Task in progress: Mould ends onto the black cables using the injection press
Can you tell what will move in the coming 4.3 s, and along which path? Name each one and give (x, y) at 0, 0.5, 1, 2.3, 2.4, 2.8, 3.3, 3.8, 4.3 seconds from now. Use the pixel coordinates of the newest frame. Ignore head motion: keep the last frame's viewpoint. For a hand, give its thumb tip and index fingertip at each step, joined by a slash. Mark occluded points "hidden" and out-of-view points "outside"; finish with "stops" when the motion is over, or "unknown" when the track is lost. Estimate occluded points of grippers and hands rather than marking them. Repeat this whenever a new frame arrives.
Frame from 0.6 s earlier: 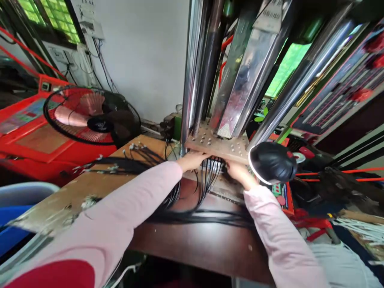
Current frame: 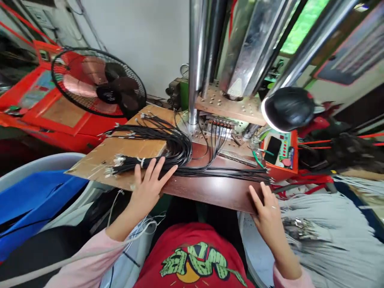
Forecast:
bunch of black cables: (213, 173) (213, 173) (213, 173) (235, 174) (233, 173) (233, 173) (229, 170) (231, 169) (234, 162)
left hand: (161, 188)/(176, 168) (153, 185)/(173, 168) (154, 184)/(174, 168) (229, 175)/(227, 172) (227, 179)/(227, 172) (228, 170)/(227, 173) (227, 168)/(228, 169) (229, 168)/(228, 170) (233, 164)/(225, 165)
right hand: (256, 207)/(251, 189) (260, 210)/(253, 188) (260, 209)/(253, 188) (248, 170)/(242, 163) (243, 178)/(239, 166) (240, 177)/(240, 174) (236, 172)/(233, 169) (242, 171)/(240, 171) (255, 168)/(254, 163)

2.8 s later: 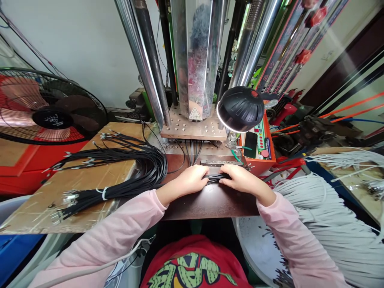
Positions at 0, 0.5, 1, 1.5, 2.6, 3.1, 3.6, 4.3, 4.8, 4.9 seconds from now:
bunch of black cables: (214, 178) (209, 176) (211, 175) (212, 167) (209, 162) (216, 158) (205, 160) (203, 165) (205, 168) (205, 168)
left hand: (206, 178)/(206, 181) (205, 176)/(206, 177) (207, 175)/(206, 178) (207, 172)/(200, 174) (221, 161)/(222, 163) unknown
right hand: (221, 181)/(220, 178) (215, 177)/(212, 175) (220, 175)/(218, 176) (234, 169)/(232, 164) (232, 153)/(228, 155) (237, 149)/(230, 148) (222, 155)/(221, 153) (228, 153)/(224, 153) (226, 158)/(219, 156) (226, 158)/(219, 155)

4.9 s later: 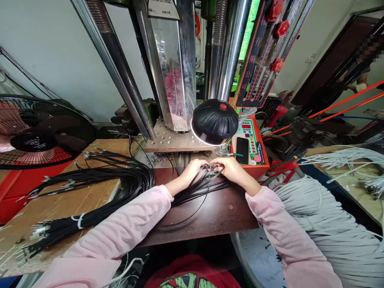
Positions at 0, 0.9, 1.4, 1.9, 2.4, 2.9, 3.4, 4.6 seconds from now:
bunch of black cables: (196, 179) (192, 185) (193, 186) (189, 184) (190, 183) (188, 186) (188, 185) (193, 184)
left hand: (209, 170)/(209, 173) (205, 168)/(205, 174) (205, 170)/(205, 175) (203, 169)/(206, 163) (202, 164)/(208, 162) (200, 165)/(206, 162) (202, 164)/(208, 163) (203, 167)/(210, 167)
right hand: (215, 168)/(208, 165) (234, 179)/(236, 180) (225, 168)/(217, 167) (220, 167)/(213, 166) (220, 170)/(212, 164) (243, 177)/(237, 177) (244, 175)/(237, 173) (226, 172)/(223, 173)

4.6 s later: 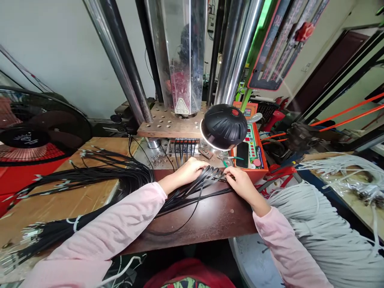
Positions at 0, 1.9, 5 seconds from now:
bunch of black cables: (182, 154) (182, 154) (174, 182)
bunch of black cables: (193, 187) (176, 208) (176, 208)
left hand: (205, 171)/(211, 171) (170, 149)/(174, 140) (182, 158)/(184, 163)
right hand: (227, 177)/(224, 177) (250, 162)/(254, 174) (197, 140)/(202, 149)

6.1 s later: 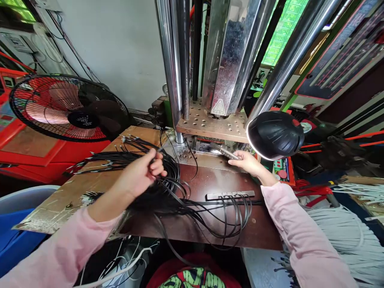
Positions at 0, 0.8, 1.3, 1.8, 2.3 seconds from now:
slotted metal jig bar: (226, 157) (224, 178) stops
slotted metal jig bar: (230, 195) (230, 196) (216, 154) (211, 142) hidden
bunch of black cables: (165, 186) (171, 178) stops
bunch of black cables: (219, 222) (222, 223) (208, 188) (203, 175) (203, 175)
left hand: (157, 149)/(162, 157) (213, 201)/(215, 199) (200, 155)/(203, 152) (199, 135)/(201, 131) (195, 143)/(197, 140)

